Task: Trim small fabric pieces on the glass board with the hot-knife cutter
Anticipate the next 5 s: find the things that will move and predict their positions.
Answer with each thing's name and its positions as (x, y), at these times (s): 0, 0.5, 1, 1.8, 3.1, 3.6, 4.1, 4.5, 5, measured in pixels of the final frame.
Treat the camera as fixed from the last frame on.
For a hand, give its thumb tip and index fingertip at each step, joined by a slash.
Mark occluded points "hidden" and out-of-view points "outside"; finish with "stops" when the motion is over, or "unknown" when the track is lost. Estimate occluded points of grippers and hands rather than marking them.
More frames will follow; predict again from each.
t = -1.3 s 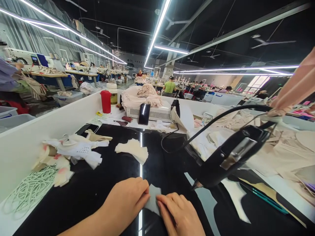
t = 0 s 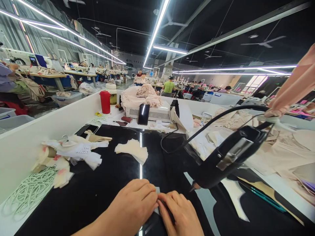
black hot-knife cutter: (227, 156) (227, 156) (228, 153) (192, 157) (190, 157) (187, 156) (195, 157) (235, 185) (243, 191)
translucent fabric piece: (157, 199) (160, 203) (158, 202) (161, 209) (162, 209) (161, 209) (162, 208) stops
left hand: (156, 200)/(158, 201) (157, 206)/(159, 203) (158, 207)/(154, 208) (162, 215)/(155, 210) (161, 213)/(155, 210) (161, 214)/(155, 208) (162, 217)/(160, 210) (164, 224)/(163, 211) (169, 232)/(168, 210)
right hand: (160, 202)/(156, 198) (173, 206)/(166, 197) (232, 154)/(226, 139) (179, 159)/(183, 149) (177, 159)/(181, 149) (175, 156)/(180, 148) (183, 157)/(187, 148) (217, 184)/(214, 167) (218, 190)/(218, 172)

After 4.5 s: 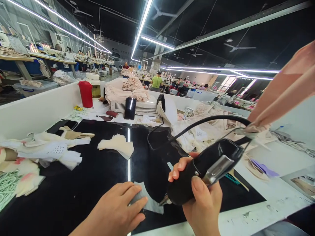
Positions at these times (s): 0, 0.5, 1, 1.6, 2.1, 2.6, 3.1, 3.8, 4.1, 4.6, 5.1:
black hot-knife cutter: (206, 171) (206, 174) (213, 176) (213, 171) (209, 171) (207, 170) (212, 176) (193, 172) (167, 170) (161, 167) (158, 173)
translucent fabric piece: (145, 197) (146, 198) (147, 196) (147, 196) (148, 196) (148, 196) (148, 196) (138, 199) (126, 204) (126, 208) (126, 211)
left hand: (147, 213)/(147, 200) (151, 219)/(151, 199) (155, 232)/(160, 208) (155, 233)/(161, 210) (156, 233)/(163, 208) (157, 233)/(164, 207) (156, 235)/(164, 208) (116, 217)/(127, 200) (108, 220)/(117, 205) (113, 213)/(116, 218) (115, 214)/(118, 218)
right hand: (192, 171)/(191, 157) (193, 176)/(194, 161) (200, 176)/(200, 161) (199, 171)/(202, 157) (194, 170)/(198, 158) (193, 168)/(196, 158) (197, 174)/(199, 162) (174, 177)/(180, 161) (146, 178)/(156, 157) (139, 174)/(151, 155) (136, 184)/(146, 168)

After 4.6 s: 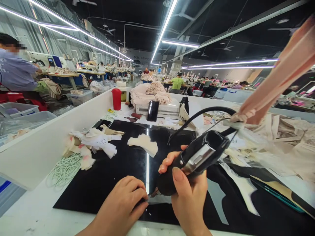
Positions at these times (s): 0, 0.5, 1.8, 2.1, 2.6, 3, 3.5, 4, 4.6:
black hot-knife cutter: (193, 163) (190, 168) (194, 170) (192, 169) (198, 173) (196, 171) (192, 172) (198, 176) (197, 179)
translucent fabric piece: (155, 198) (155, 200) (151, 200) (151, 203) (153, 200) (151, 204) (154, 208) stops
left hand: (143, 200)/(147, 204) (147, 199)/(148, 204) (143, 215)/(147, 204) (145, 218)/(146, 209) (142, 217)/(146, 206) (146, 222)/(147, 210) (149, 225)/(150, 212) (140, 223)/(147, 209) (144, 224)/(148, 209)
right hand: (173, 164)/(182, 151) (171, 172)/(179, 161) (176, 173)/(183, 158) (172, 171)/(181, 157) (180, 177)/(185, 161) (177, 175)/(184, 158) (174, 173)/(180, 161) (179, 178)/(184, 161) (176, 180)/(181, 164)

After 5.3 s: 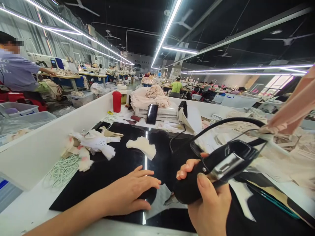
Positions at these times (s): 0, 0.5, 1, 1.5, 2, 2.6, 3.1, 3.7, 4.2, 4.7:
black hot-knife cutter: (215, 172) (207, 162) (202, 161) (203, 166) (202, 174) (213, 174) (217, 171) (206, 161) (201, 160) (201, 162)
translucent fabric piece: (161, 200) (167, 200) (166, 199) (166, 201) (163, 200) (164, 197) (156, 187) (157, 187) (156, 190) (156, 191)
left hand: (148, 211)/(162, 190) (157, 220)/(168, 190) (162, 223)/(168, 186) (161, 225)/(167, 188) (161, 226)/(168, 186) (157, 223)/(164, 196) (137, 172)/(141, 181) (149, 185)/(157, 182) (156, 219)/(164, 187) (157, 220)/(165, 188)
right hand: (197, 169)/(202, 158) (188, 160)/(196, 151) (185, 159)/(193, 150) (187, 165)/(194, 155) (190, 178)/(192, 162) (198, 175)/(200, 160) (200, 168)/(205, 158) (188, 160)/(193, 156) (183, 160)/(188, 158) (184, 159)/(188, 159)

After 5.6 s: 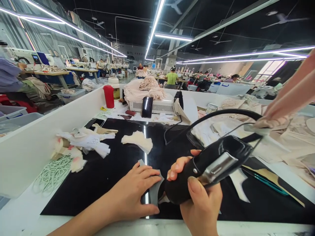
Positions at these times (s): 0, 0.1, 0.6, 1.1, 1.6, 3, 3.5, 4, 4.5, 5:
black hot-knife cutter: (208, 168) (207, 169) (217, 170) (221, 162) (209, 168) (213, 173) (210, 177) (232, 169) (227, 167) (236, 165)
translucent fabric piece: (155, 187) (155, 188) (160, 185) (164, 193) (163, 192) (165, 190) (165, 191) (166, 194) stops
left hand: (156, 216)/(164, 180) (156, 216)/(165, 180) (153, 203)/(160, 182) (155, 197)/(162, 199) (154, 202)/(162, 197) (155, 218)/(168, 201) (154, 219)/(166, 205) (160, 222)/(173, 203) (161, 221)/(177, 203) (160, 220)/(176, 204)
right hand: (187, 173)/(194, 156) (187, 173)/(192, 155) (199, 171)/(204, 157) (201, 157)/(210, 148) (192, 169)/(198, 155) (195, 172)/(200, 158) (195, 176)/(198, 160) (209, 166)/(216, 155) (204, 163)/(210, 153) (213, 161)/(220, 152)

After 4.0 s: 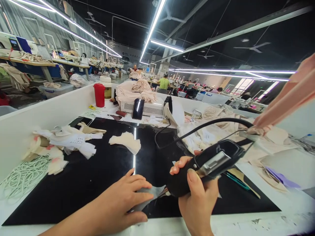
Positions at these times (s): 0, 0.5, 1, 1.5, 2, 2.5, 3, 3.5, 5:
black hot-knife cutter: (205, 167) (202, 165) (208, 163) (213, 163) (210, 140) stops
translucent fabric piece: (150, 195) (148, 195) (150, 194) (150, 194) (145, 193) (137, 179) (129, 141) (129, 142) (126, 140)
translucent fabric piece: hidden hidden hidden hidden hidden (192, 184) (192, 184) (192, 184) (150, 189)
left hand: (142, 222)/(156, 203) (144, 221)/(159, 202) (142, 221)/(158, 203) (141, 206)/(155, 195) (136, 186)/(138, 189) (134, 172)/(132, 172) (126, 133)/(128, 130) (124, 138)/(126, 135) (130, 186)/(141, 180)
right hand: (188, 165)/(195, 156) (184, 162)/(190, 154) (191, 161)/(198, 153) (194, 159)/(200, 153) (190, 176)/(191, 173) (144, 170)/(145, 174) (133, 139)/(131, 141) (156, 205)/(158, 205) (197, 157)/(200, 157)

